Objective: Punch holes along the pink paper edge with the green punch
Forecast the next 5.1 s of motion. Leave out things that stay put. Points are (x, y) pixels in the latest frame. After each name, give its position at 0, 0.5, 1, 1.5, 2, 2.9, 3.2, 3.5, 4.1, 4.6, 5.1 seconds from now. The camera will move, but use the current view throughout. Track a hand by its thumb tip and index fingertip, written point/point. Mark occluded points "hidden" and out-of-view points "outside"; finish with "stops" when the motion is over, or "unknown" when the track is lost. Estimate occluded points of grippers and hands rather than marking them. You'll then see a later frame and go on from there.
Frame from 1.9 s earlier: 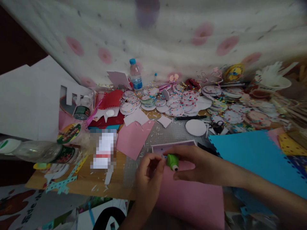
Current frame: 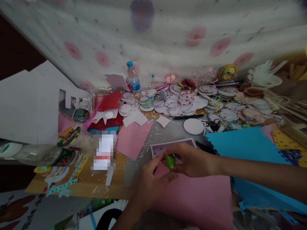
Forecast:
green craft punch: (170, 161) (170, 157) (169, 159) (172, 147) (174, 151) (176, 158) (176, 158) (176, 157) (177, 154) (176, 156) (172, 160)
large pink paper sheet: (189, 194) (189, 191) (186, 192) (185, 193) (190, 194) (192, 195) (189, 195) (191, 195) (191, 190) (189, 189) (186, 188)
left hand: (176, 173)/(171, 153) (172, 170)/(169, 158) (165, 170)/(159, 182) (161, 169)/(162, 178) (163, 169)/(166, 173) (163, 170)/(168, 171) (164, 169)/(169, 174) (164, 168)/(168, 176) (166, 166)/(168, 176) (164, 166)/(165, 177) (162, 164)/(167, 167)
right hand: (175, 169)/(170, 168) (172, 165)/(167, 162) (170, 171)/(165, 162) (169, 155)/(168, 152) (172, 159)/(171, 155) (179, 169)/(173, 161) (179, 170)/(174, 163) (179, 169)/(176, 164) (180, 166)/(176, 159) (179, 167)/(173, 159) (175, 173)/(170, 166)

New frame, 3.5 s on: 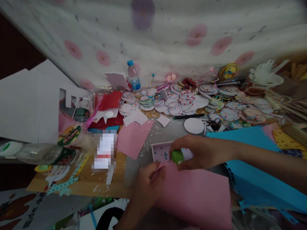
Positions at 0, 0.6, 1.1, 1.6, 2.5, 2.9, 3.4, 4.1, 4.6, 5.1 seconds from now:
green craft punch: (177, 157) (178, 153) (177, 155) (173, 159) (171, 163) (171, 162) (171, 160) (173, 158) (167, 139) (176, 150)
large pink paper sheet: (191, 194) (192, 189) (190, 188) (186, 187) (185, 187) (185, 187) (183, 185) (182, 186) (177, 185) (176, 182)
shallow white confetti tray: (166, 155) (166, 155) (166, 155) (166, 155) (166, 155) (166, 155) (166, 155) (166, 155) (161, 149) (164, 149)
left hand: (165, 167)/(168, 175) (167, 165)/(168, 175) (165, 165)/(166, 176) (162, 163)/(167, 166) (161, 167)/(167, 170) (161, 166)/(166, 173) (179, 175)/(173, 153) (167, 171)/(169, 163) (158, 167)/(163, 168) (157, 166)/(161, 165)
right hand: (180, 168)/(176, 163) (181, 165)/(177, 159) (180, 167)/(173, 158) (176, 172)/(171, 165) (173, 177)/(171, 169) (172, 174)/(171, 167) (173, 169)/(169, 164) (173, 168)/(171, 164) (167, 143)/(166, 145) (173, 155)/(176, 155)

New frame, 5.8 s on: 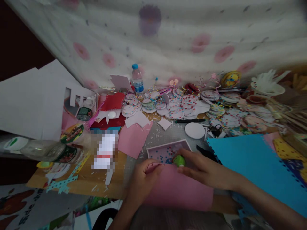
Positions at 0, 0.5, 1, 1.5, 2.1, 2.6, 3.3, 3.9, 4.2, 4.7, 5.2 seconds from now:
green craft punch: (179, 161) (187, 165) (182, 169) (180, 167) (178, 169) (177, 169) (172, 163) (171, 163) (173, 152) (175, 167) (174, 167)
large pink paper sheet: (178, 187) (177, 187) (182, 190) (185, 191) (183, 191) (183, 189) (178, 186) (178, 186) (176, 188) (178, 188) (177, 190)
left hand: (162, 165)/(163, 165) (162, 164)/(164, 164) (168, 171)/(172, 170) (168, 170)/(172, 170) (166, 169)/(170, 168) (165, 166)/(169, 168) (166, 170)/(164, 158) (171, 174)/(162, 150) (161, 171)/(162, 164) (162, 169)/(166, 167) (164, 169)/(166, 168)
right hand: (178, 168)/(175, 163) (185, 173)/(181, 163) (181, 180)/(180, 171) (179, 180)/(180, 171) (180, 181)/(179, 173) (178, 183)/(175, 173) (173, 174)/(171, 168) (172, 172)/(169, 168) (172, 161)/(171, 160) (175, 179)/(175, 170) (175, 181)/(176, 173)

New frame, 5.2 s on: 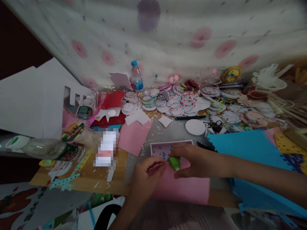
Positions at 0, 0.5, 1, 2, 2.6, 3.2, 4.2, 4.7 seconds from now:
green craft punch: (175, 163) (175, 162) (174, 161) (172, 161) (175, 147) (205, 163) (188, 178) (179, 185)
large pink paper sheet: (178, 185) (178, 182) (178, 182) (177, 185) (175, 182) (169, 182) (206, 188) (230, 193)
left hand: (165, 165)/(167, 164) (164, 164)/(165, 160) (164, 164)/(165, 160) (183, 179)/(175, 156) (163, 167)/(162, 169) (146, 168)/(145, 170) (155, 180)/(160, 175) (182, 185)/(177, 171)
right hand: (176, 177)/(177, 168) (178, 176)/(176, 169) (177, 176)/(174, 167) (174, 169)/(172, 169) (172, 153)/(175, 154) (209, 172)/(195, 159) unknown

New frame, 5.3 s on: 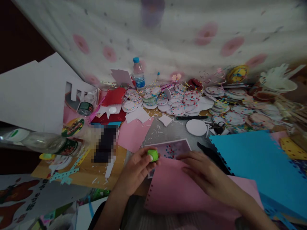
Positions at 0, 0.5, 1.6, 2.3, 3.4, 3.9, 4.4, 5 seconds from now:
green craft punch: (153, 155) (151, 156) (158, 159) (158, 167) (159, 160) (159, 162) (163, 159) (158, 155)
left hand: (151, 155)/(155, 150) (149, 154)/(155, 151) (162, 166)/(161, 154) (164, 181)/(161, 162) (164, 165)/(165, 156) (164, 166)/(163, 160) (168, 166)/(169, 157) (164, 163)/(164, 153)
right hand: (186, 170)/(181, 171) (189, 170)/(209, 184) (189, 168)/(205, 183) (191, 171)/(202, 185) (183, 169)/(200, 181) (183, 169)/(195, 181) (166, 172)/(159, 160) (188, 162)/(193, 172)

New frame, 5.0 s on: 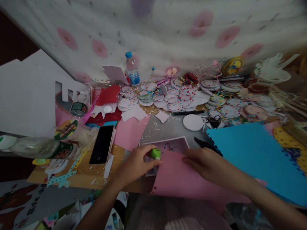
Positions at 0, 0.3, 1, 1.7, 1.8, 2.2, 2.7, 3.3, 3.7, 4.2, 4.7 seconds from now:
green craft punch: (155, 153) (156, 150) (158, 158) (161, 163) (161, 163) (161, 163) (163, 160) (158, 157) (155, 150) (161, 159) (160, 159)
large pink paper sheet: (197, 180) (201, 180) (199, 183) (196, 184) (196, 184) (197, 184) (200, 185) (204, 185) (206, 184) (205, 180) (203, 180)
left hand: (161, 161)/(161, 151) (159, 153)/(162, 147) (162, 160)/(165, 154) (168, 174)/(167, 161) (168, 174)/(166, 161) (167, 169)/(167, 161) (168, 166)/(168, 161) (153, 161)/(164, 149) (153, 145)/(162, 152) (164, 159)/(166, 157) (164, 167)/(163, 156)
right hand: (185, 158)/(191, 168) (188, 159)/(197, 170) (184, 161)/(194, 172) (183, 163)/(189, 174) (183, 163)/(190, 175) (182, 163)/(187, 172) unknown

